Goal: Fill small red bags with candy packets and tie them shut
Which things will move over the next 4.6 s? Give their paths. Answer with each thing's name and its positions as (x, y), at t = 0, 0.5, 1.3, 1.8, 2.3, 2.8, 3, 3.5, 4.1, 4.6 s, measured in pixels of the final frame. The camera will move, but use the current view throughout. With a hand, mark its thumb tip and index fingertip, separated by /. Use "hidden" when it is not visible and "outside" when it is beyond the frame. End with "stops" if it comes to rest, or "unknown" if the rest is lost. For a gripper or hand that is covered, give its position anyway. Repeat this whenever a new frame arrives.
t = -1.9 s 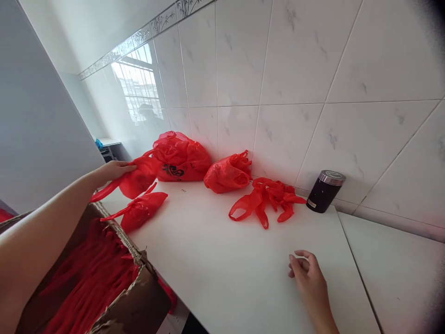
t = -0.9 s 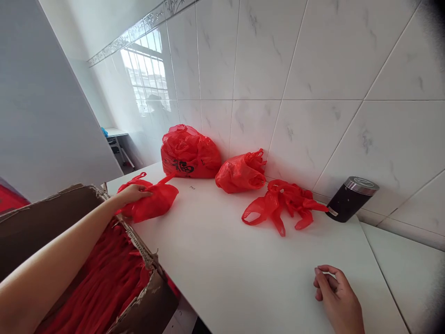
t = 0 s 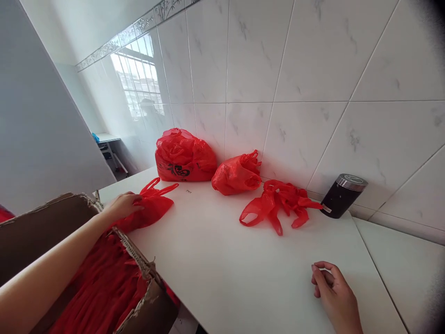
flat red plastic bag: (145, 208) (147, 207) (152, 210) (171, 217) stops
small red plastic bag: (264, 209) (264, 209) (264, 209) (264, 209) (282, 233) (267, 273) (279, 276) (295, 287) (328, 315) (328, 333)
left hand: (144, 202)/(142, 198) (141, 205)/(139, 201) (154, 209)/(153, 204) (236, 208)/(236, 191) (269, 223)/(264, 239) (237, 236)/(236, 239) (241, 243)/(234, 231) (272, 286)/(273, 287) (262, 308)/(286, 322) outside
right hand: (312, 265)/(314, 268) (312, 265)/(313, 268) (312, 266)/(314, 269) (314, 263)/(313, 267) (324, 269)/(327, 262) (332, 313)/(338, 310) (343, 316)/(357, 328) unknown

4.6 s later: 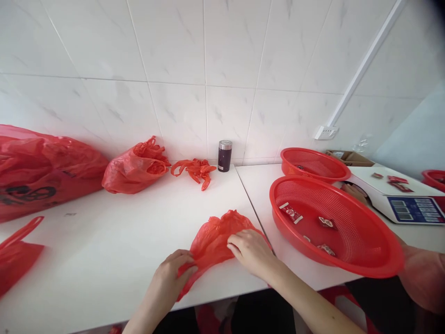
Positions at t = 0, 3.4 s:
small red plastic bag: (219, 239) (221, 275)
red and white candy packets: (314, 227) (286, 207)
left hand: (196, 263)/(197, 269) (183, 258)/(186, 254)
right hand: (231, 245)/(231, 251) (277, 209)/(279, 202)

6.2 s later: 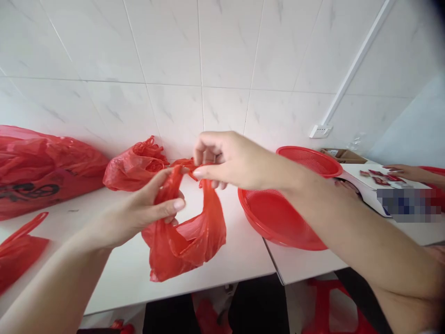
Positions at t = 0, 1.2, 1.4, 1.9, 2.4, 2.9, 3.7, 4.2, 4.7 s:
small red plastic bag: (186, 237) (196, 238) (190, 243) (184, 250) (186, 249) (189, 239) (187, 240) (187, 240) (185, 253)
left hand: (171, 191)/(175, 174) (181, 207)/(189, 203) (183, 215)/(189, 204) (166, 232)/(175, 224) (168, 227)/(177, 221) (172, 238)/(168, 218) (157, 226)/(170, 222) (155, 205)/(151, 230) (191, 219)/(189, 222)
right hand: (202, 171)/(204, 168) (191, 207)/(184, 207) (196, 200)/(194, 206) (206, 196)/(207, 204) (192, 214)/(185, 213) (203, 204)/(199, 205) (217, 205)/(213, 205) (214, 183)/(203, 189) (169, 206)/(153, 197)

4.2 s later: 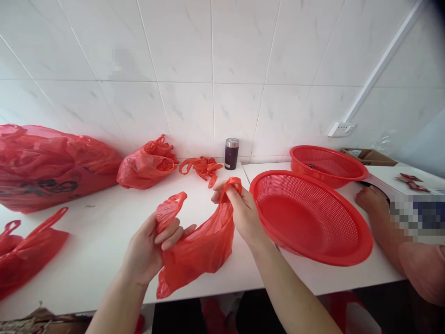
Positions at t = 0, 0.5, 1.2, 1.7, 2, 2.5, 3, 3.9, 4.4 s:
small red plastic bag: (198, 249) (196, 263) (199, 248) (196, 255) (202, 245) (204, 243) (199, 247) (198, 246) (202, 240)
left hand: (165, 208)/(161, 235) (201, 224)/(199, 228) (198, 230)/(202, 231) (196, 228)/(191, 221) (191, 222)/(192, 214) (200, 220)/(201, 217) (181, 223)/(187, 219) (190, 223)/(195, 223) (188, 219)/(188, 227)
right hand: (227, 187)/(215, 193) (180, 212)/(164, 201) (216, 199)/(206, 193) (205, 226)/(204, 227) (204, 226)/(206, 230) (211, 208)/(212, 209) (210, 227)/(212, 231) (215, 249)/(207, 233) (227, 236)/(217, 230)

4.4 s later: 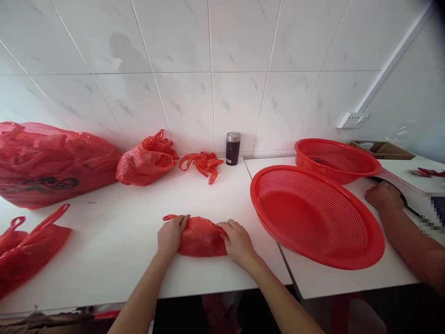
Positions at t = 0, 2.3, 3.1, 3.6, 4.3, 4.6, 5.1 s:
open red bag stuffed with bags: (146, 161) (146, 161) (150, 156) (177, 164) (177, 164) (177, 164) (168, 158)
bulging red plastic bag: hidden (70, 201) (69, 190) (65, 187) (115, 173) (121, 156) (119, 155)
left hand: (187, 216)/(188, 223) (8, 240)/outside (144, 162)/(142, 158) (144, 173)/(133, 156) (126, 176)/(123, 170) (138, 159)/(123, 142) (167, 181)/(171, 170)
right hand: (226, 234)/(216, 227) (228, 232)/(226, 232) stops

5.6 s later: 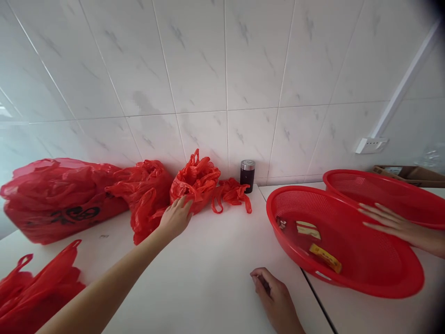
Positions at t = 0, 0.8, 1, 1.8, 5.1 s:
small red plastic bag: (147, 218) (224, 276) (233, 252) (239, 290) outside
left hand: (190, 211)/(193, 201) (224, 318)/(232, 269) (193, 261)/(192, 250) (239, 266)/(238, 265) (211, 307)/(210, 324)
right hand: (254, 278)/(253, 283) (235, 283)/(232, 272) (276, 264)/(278, 268) (280, 277)/(275, 280) (315, 222)/(313, 216)

